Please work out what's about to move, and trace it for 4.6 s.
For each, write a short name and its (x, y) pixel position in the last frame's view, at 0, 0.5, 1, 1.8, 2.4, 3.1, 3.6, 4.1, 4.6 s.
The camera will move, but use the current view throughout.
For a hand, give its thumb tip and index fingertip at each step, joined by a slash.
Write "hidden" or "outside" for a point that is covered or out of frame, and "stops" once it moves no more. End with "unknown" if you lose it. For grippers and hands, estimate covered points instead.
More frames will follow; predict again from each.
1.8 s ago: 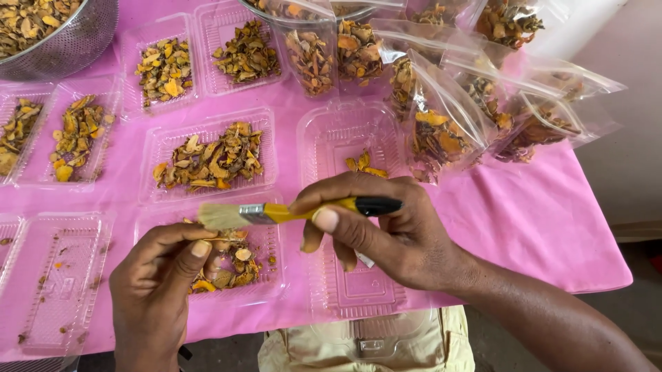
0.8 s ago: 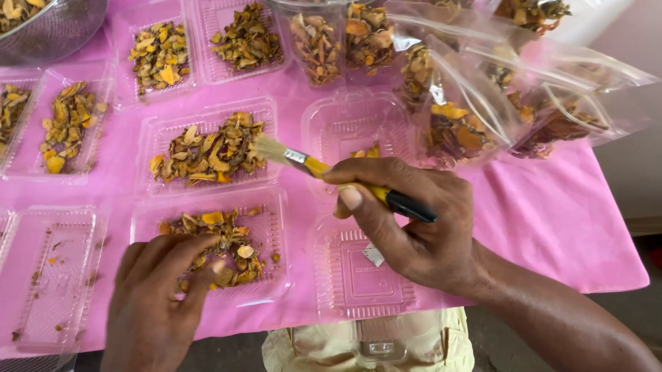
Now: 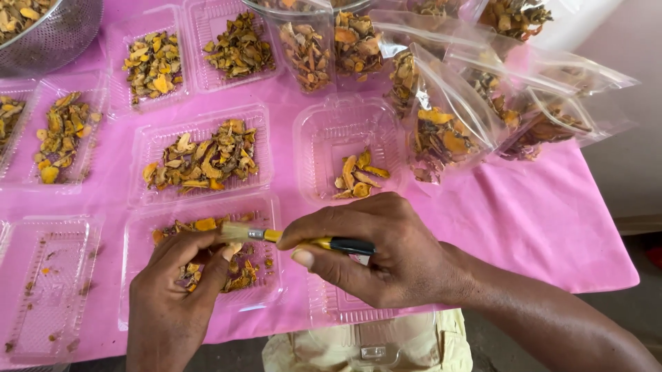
yellow and black paintbrush: (297, 240) (293, 251) (292, 228) (311, 197) (302, 206) (296, 224) (272, 242) (266, 254) (277, 244)
small yellow turmeric slice: (234, 248) (225, 251) (217, 239) (320, 182) stops
brown and orange turmeric slice: hidden hidden hidden hidden hidden (199, 257) (181, 243) (182, 250) (197, 248)
left hand: (225, 258)/(226, 237) (216, 252)/(222, 236) (207, 247)/(205, 228) (186, 254)/(194, 224) (185, 259)/(194, 246) (202, 263)/(195, 241) (164, 242)/(191, 228) (163, 248)/(190, 233) (209, 253)/(188, 225)
right hand: (298, 256)/(278, 241) (295, 264)/(277, 252) (301, 249)/(281, 230) (320, 225)/(305, 209) (307, 234)/(293, 218) (299, 251)/(287, 234) (290, 271)/(264, 247) (294, 277)/(268, 252) (297, 272)/(273, 250)

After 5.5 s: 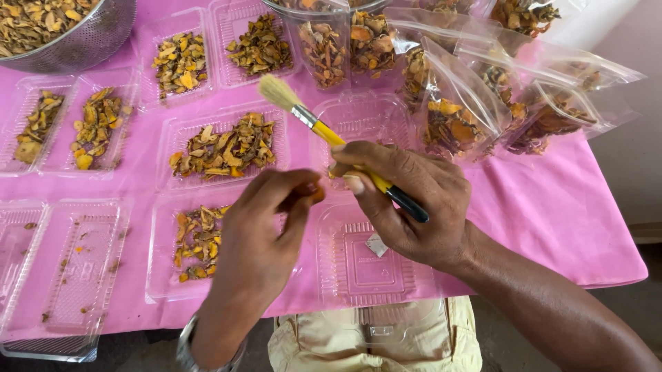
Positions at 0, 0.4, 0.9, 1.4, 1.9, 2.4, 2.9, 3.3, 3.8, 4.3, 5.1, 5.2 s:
yellow and black paintbrush: (343, 148) (335, 158) (321, 178) (304, 234) (312, 208) (322, 207) (335, 181) (363, 152) (359, 164) (349, 171) (328, 196) (322, 206)
brown and orange turmeric slice: (316, 192) (332, 181) (353, 167) (353, 167) (353, 167) (353, 167) hidden hidden hidden hidden hidden hidden
broad orange turmeric slice: hidden hidden hidden (252, 217) (250, 227) (253, 229) (244, 226) (298, 184) hidden hidden hidden hidden
left hand: (308, 200)/(316, 179) (249, 200)/(254, 170) (228, 223)/(231, 211) (240, 229)/(249, 219) (245, 240)/(243, 222) (249, 237)/(247, 226) (232, 235)/(235, 225) (291, 196)/(291, 189) (236, 224)/(238, 205) (227, 234)/(230, 222) (223, 224)/(225, 217) (228, 227)/(232, 218)
right hand: (352, 178)/(345, 149) (342, 191)/(332, 166) (330, 208)/(316, 186) (308, 246)/(288, 232) (320, 217)/(300, 207) (326, 202)/(312, 203) (334, 181)/(324, 177) (374, 151)/(357, 146) (366, 168)/(350, 160) (349, 178)/(338, 169) (332, 207)/(315, 197) (327, 218)/(309, 206)

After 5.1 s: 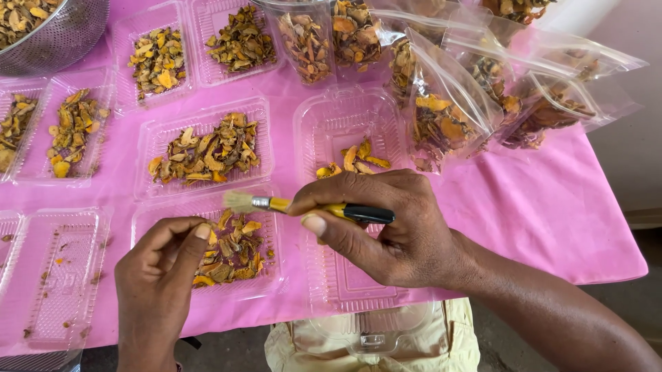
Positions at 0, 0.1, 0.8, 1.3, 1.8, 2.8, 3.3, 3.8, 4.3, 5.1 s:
yellow and black paintbrush: (307, 208) (301, 220) (301, 223) (303, 208) (334, 164) (321, 186) (318, 195) (299, 227) (314, 189) (350, 159)
thin curved turmeric slice: (211, 236) (219, 236) (235, 238) (245, 233) (264, 206) hidden hidden hidden hidden hidden
small orange turmeric piece: hidden hidden hidden hidden hidden hidden hidden (248, 224) (252, 232) (313, 170)
left hand: (206, 233)/(208, 224) (211, 236)/(216, 225) (226, 237)/(235, 233) (228, 243)/(235, 230) (256, 221)/(257, 206) (245, 243)/(252, 214) (248, 235)/(252, 229) (238, 233)/(241, 224) (246, 235)/(245, 228) (305, 180)/(303, 173)
right hand: (311, 220)/(294, 209) (306, 233)/(288, 219) (300, 236)/(283, 223) (310, 219)/(290, 210) (336, 176)/(322, 164) (319, 199)/(312, 186) (312, 208)/(309, 196) (300, 235)/(285, 223) (316, 195)/(301, 186) (352, 167)/(339, 154)

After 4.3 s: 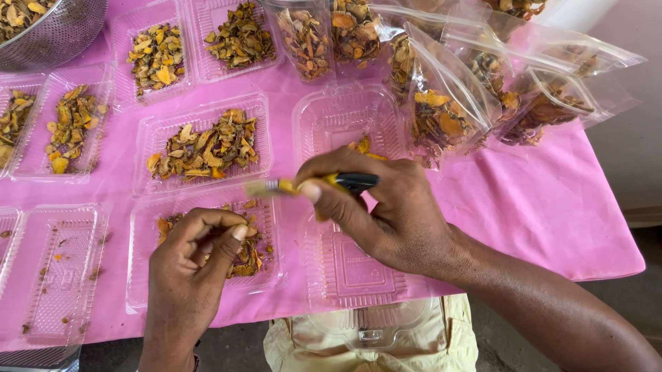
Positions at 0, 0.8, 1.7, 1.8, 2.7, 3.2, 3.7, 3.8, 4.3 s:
yellow and black paintbrush: (310, 185) (346, 155) (331, 175) (331, 176) (304, 207) (293, 207) (309, 195) (322, 185) (343, 165)
small orange turmeric piece: (249, 229) (310, 167) hidden hidden hidden hidden hidden hidden hidden
knobbly dried turmeric piece: hidden hidden hidden hidden (210, 207) (216, 209) (231, 214) (235, 208) (299, 198)
left hand: (243, 233)/(243, 225) (303, 178)/(300, 170) (238, 243)/(238, 229) (244, 238)/(239, 228) (200, 211)/(205, 202) (205, 213)/(205, 203) (226, 219)/(222, 203) (223, 215)/(219, 200) (288, 203)/(292, 196)
right hand: (312, 191)/(298, 182) (348, 163)/(336, 150) (325, 183)/(318, 176) (325, 184)/(317, 177) (309, 214)/(293, 204) (302, 219)/(285, 207) (313, 186)/(304, 189) (320, 174)/(310, 180) (338, 172)/(329, 164)

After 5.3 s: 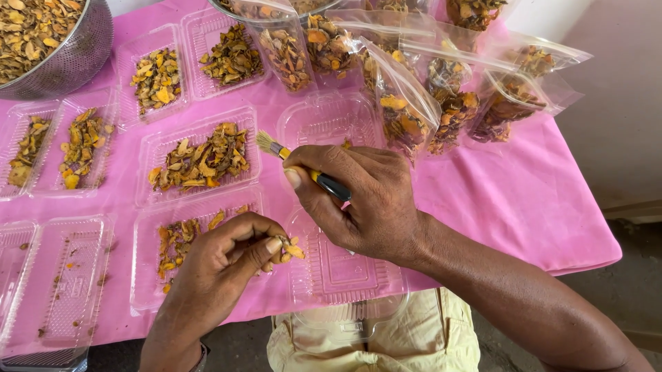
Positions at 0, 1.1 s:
left hand: (278, 241)/(285, 241) (106, 299)/(102, 273)

